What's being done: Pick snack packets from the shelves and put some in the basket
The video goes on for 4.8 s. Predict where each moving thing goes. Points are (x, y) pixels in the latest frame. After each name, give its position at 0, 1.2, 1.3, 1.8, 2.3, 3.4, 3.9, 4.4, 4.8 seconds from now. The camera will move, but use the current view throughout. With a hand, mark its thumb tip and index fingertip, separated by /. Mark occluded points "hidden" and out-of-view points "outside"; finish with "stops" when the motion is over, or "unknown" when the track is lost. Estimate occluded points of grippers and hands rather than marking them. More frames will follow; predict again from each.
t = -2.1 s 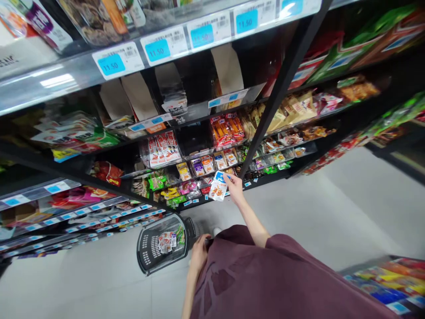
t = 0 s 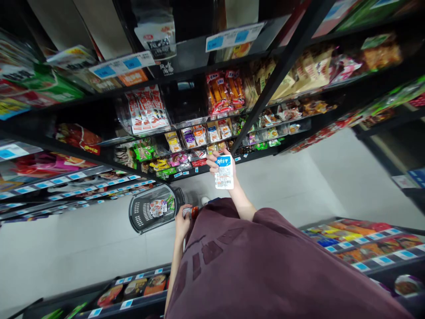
blue and white snack packet: (224, 172) (221, 193) (221, 192) (216, 168) hidden (210, 135) stops
orange and white snack packet: (190, 213) (192, 209) (192, 209) (190, 210) (182, 224) (180, 191) (187, 193) stops
left hand: (188, 212)/(191, 206) (190, 209)/(193, 204) (190, 209)/(193, 204) (189, 211)/(191, 206) (181, 222)/(181, 217) (184, 198)/(174, 193) (188, 203)/(185, 192) (183, 199)/(190, 195) (186, 199)/(189, 196)
right hand: (224, 148)/(218, 157) (222, 179)/(226, 179) (221, 180)/(225, 179) (219, 171)/(218, 167) unknown

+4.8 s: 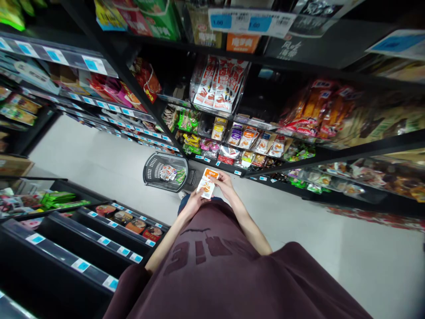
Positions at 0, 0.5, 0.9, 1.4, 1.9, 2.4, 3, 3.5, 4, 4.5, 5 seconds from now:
orange and white snack packet: (208, 183) (209, 183) (209, 183) (209, 184) (201, 177) (223, 157) (250, 138) (250, 138) (242, 141) stops
left hand: (204, 189)/(207, 187) (203, 196)/(212, 196) (204, 199)/(214, 198) (202, 194)/(210, 195) (196, 183)/(199, 187) (202, 187)/(205, 184) (190, 192)/(193, 192) (185, 197)/(188, 197) (169, 198)/(174, 197) (154, 201)/(157, 199) (154, 197)/(157, 197)
right hand: (211, 177)/(212, 173) (219, 170)/(205, 169) (219, 169)/(203, 169) (217, 169)/(204, 167) (205, 174)/(206, 169) (225, 158)/(226, 154) (251, 142)/(250, 138) (251, 141)/(251, 138) (233, 155)/(236, 149) (187, 194)/(187, 192) (179, 173)/(180, 172)

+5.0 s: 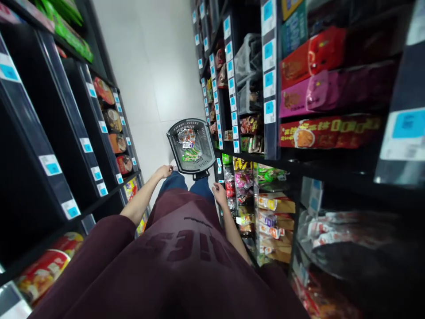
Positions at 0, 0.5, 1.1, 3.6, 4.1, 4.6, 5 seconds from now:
green snack packet: (191, 157) (191, 157) (191, 156) hidden (223, 241) (229, 251) (238, 252)
green snack packet: (191, 152) (191, 152) (192, 152) hidden (225, 231) (230, 243) (239, 245)
left hand: (171, 170)/(172, 169) (191, 178)/(192, 175) (188, 176)/(195, 167) unknown
right hand: (213, 187)/(212, 183) (203, 166)/(204, 160) (196, 154)/(198, 149) unknown

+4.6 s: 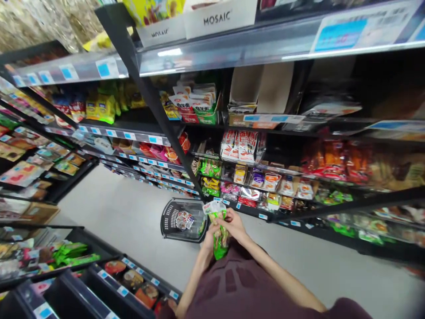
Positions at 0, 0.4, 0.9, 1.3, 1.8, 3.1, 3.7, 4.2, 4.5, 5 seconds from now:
green snack packet: (217, 232) (217, 225) (213, 225) (222, 225) (226, 232) (228, 239) (227, 233) (223, 234) (223, 234) (226, 226)
green snack packet: (222, 229) (223, 222) (234, 215) (238, 215) (242, 223) (240, 223) (242, 223) (237, 223) (238, 222) (237, 218)
left hand: (221, 225)/(223, 220) (224, 217)/(223, 212) (215, 214)/(218, 213) (223, 215)/(228, 218) (233, 226)/(231, 218) (231, 235)/(227, 223) (231, 233)/(226, 219) (226, 227)/(223, 226) (228, 227)/(228, 225) (228, 223)/(229, 223)
right hand: (217, 219)/(224, 216) (223, 215)/(220, 212) (233, 203)/(229, 210) (233, 205)/(232, 206) (234, 214)/(234, 212) (230, 222)/(237, 224) (233, 218)/(240, 221) (230, 216)/(232, 217) (229, 216)/(230, 212) (227, 214)/(229, 208)

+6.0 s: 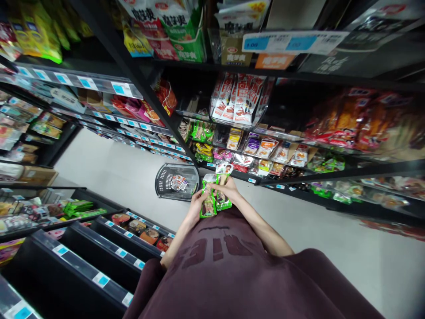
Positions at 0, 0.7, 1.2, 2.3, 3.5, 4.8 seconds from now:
green snack packet: (209, 197) (209, 194) (205, 197) (211, 192) (213, 178) (224, 180)
green snack packet: (222, 187) (225, 187) (222, 187) (226, 187) (229, 180) (229, 178)
left hand: (210, 191)/(211, 190) (203, 186)/(214, 188) (208, 190)/(202, 192) (208, 192)/(202, 184) (214, 187)/(209, 188) (211, 194)/(215, 193)
right hand: (210, 186)/(213, 184) (216, 186)/(215, 176) (211, 186)/(211, 179) (214, 183)/(220, 186) (221, 174)/(225, 175) (224, 173)/(224, 173)

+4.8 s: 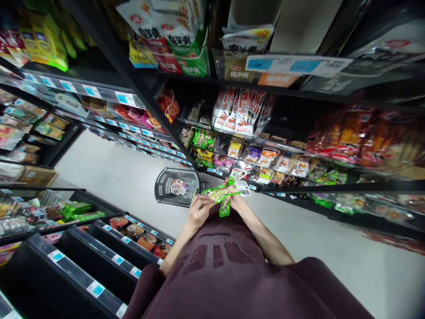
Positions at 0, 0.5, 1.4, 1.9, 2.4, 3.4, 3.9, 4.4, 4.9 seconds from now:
green snack packet: (224, 191) (205, 185) (230, 188) (227, 198) (231, 203) (228, 202) (219, 193) stops
green snack packet: (230, 189) (233, 188) (233, 186) (231, 197) (234, 203) (231, 201) (224, 191) (225, 187) (224, 187)
left hand: (212, 205)/(216, 204) (203, 192)/(200, 190) (220, 190)/(229, 197) (230, 212)/(226, 206) (232, 219)/(228, 213) (228, 217)/(225, 211) (219, 202)/(218, 199) (216, 195)/(224, 204) (217, 198)/(223, 202)
right hand: (225, 183)/(225, 183) (225, 182)/(228, 182) (233, 176)/(231, 176) (231, 183)/(232, 183) (235, 187)/(234, 186) (238, 180)/(231, 181) (236, 186)/(223, 180) (223, 187)/(229, 187) (222, 188)/(227, 187)

